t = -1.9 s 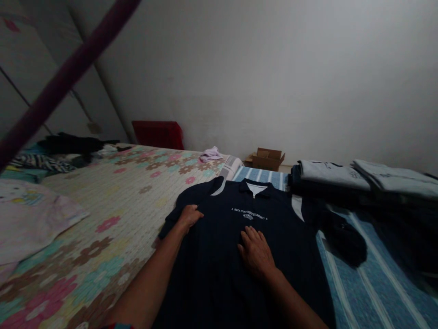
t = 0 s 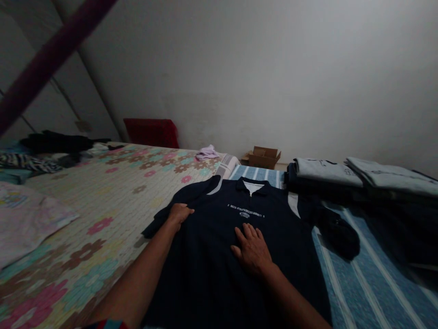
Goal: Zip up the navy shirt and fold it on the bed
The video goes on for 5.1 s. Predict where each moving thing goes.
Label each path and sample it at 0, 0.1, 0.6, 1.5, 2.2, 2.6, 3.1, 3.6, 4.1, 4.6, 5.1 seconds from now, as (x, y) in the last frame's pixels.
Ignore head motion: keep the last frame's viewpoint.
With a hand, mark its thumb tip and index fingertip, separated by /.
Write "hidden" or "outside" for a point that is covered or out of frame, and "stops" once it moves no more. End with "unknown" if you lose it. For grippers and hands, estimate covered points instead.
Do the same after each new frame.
left hand: (193, 210)/(192, 210) (193, 211)/(193, 211) (193, 231)/(189, 235) (179, 259)/(179, 255) (172, 263)/(169, 260) (167, 266)/(165, 263) (228, 233)/(231, 225) (253, 236)/(242, 221) (262, 234)/(257, 221) unknown

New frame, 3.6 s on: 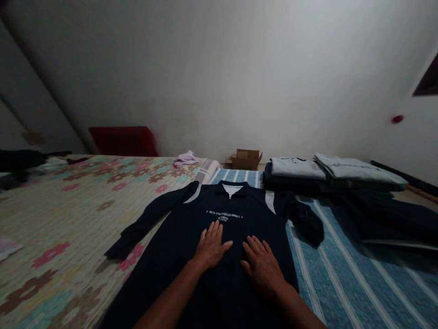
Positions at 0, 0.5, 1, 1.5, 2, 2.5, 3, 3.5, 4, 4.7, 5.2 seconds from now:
navy zip-collar shirt: (217, 243) (217, 243) (218, 240) (219, 241) (219, 243) (219, 240) (219, 240) (217, 242) (217, 232) stops
left hand: (231, 241)/(222, 227) (240, 237)/(236, 225) unknown
right hand: (243, 263)/(243, 244) (266, 243)/(264, 240) (279, 243)/(282, 243) (285, 250)/(285, 250) (288, 252)/(289, 254) (285, 250)/(289, 255) (277, 272)/(274, 261) (288, 318)/(276, 288) (288, 256)/(290, 247) (279, 192)/(282, 191) (285, 189)/(283, 190)

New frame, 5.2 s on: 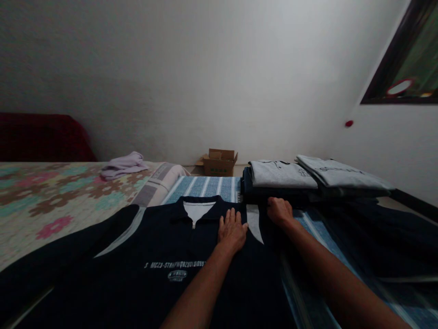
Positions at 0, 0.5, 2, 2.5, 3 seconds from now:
navy zip-collar shirt: (170, 292) (169, 300) outside stops
left hand: (246, 224)/(238, 213) (247, 222)/(240, 212) outside outside outside/(284, 311)

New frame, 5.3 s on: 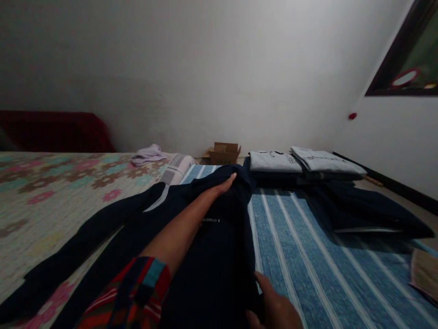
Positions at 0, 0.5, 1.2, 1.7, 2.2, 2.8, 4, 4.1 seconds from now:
navy zip-collar shirt: (192, 249) (190, 253) (188, 258) (184, 266) (184, 266) (180, 271) stops

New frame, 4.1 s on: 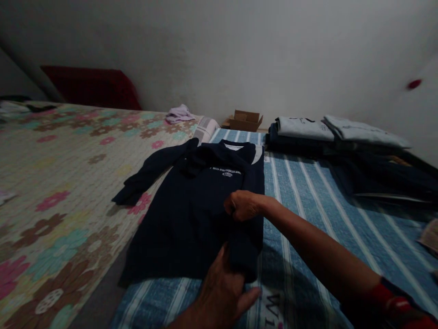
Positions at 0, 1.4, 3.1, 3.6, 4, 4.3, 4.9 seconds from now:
navy zip-collar shirt: (214, 198) (216, 198) (210, 193) (209, 190) (208, 185) stops
left hand: (258, 293)/(253, 256) (240, 290)/(251, 295) (242, 183)/(238, 184) (243, 169)/(238, 163) (241, 168)/(235, 155) (238, 168)/(238, 154) (237, 170)/(237, 158)
right hand: (239, 216)/(233, 219) (241, 262)/(237, 236) unknown

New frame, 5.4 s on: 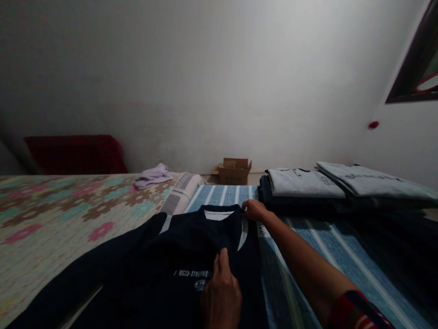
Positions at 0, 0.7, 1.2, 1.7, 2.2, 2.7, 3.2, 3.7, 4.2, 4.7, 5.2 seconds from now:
navy zip-collar shirt: (183, 296) (182, 298) (181, 299) (182, 303) (184, 310) (183, 328) (183, 328) (183, 328) (183, 328) (184, 306) (180, 310)
left hand: (224, 277)/(225, 249) (227, 275)/(226, 256) (228, 274)/(226, 255) (231, 273)/(226, 255) (233, 272)/(227, 255) (236, 292)/(232, 263) outside/(235, 316) outside outside (195, 233)/(192, 228) (145, 254)/(157, 248)
right hand: (241, 215)/(243, 212) (253, 207)/(250, 206) (255, 213)/(253, 212) (256, 212)/(253, 212) (244, 227)/(245, 228) (241, 264)/(240, 252) (232, 293)/(236, 272) (228, 302)/(232, 277) (219, 317)/(228, 279) (215, 319)/(225, 279) (215, 320)/(225, 282)

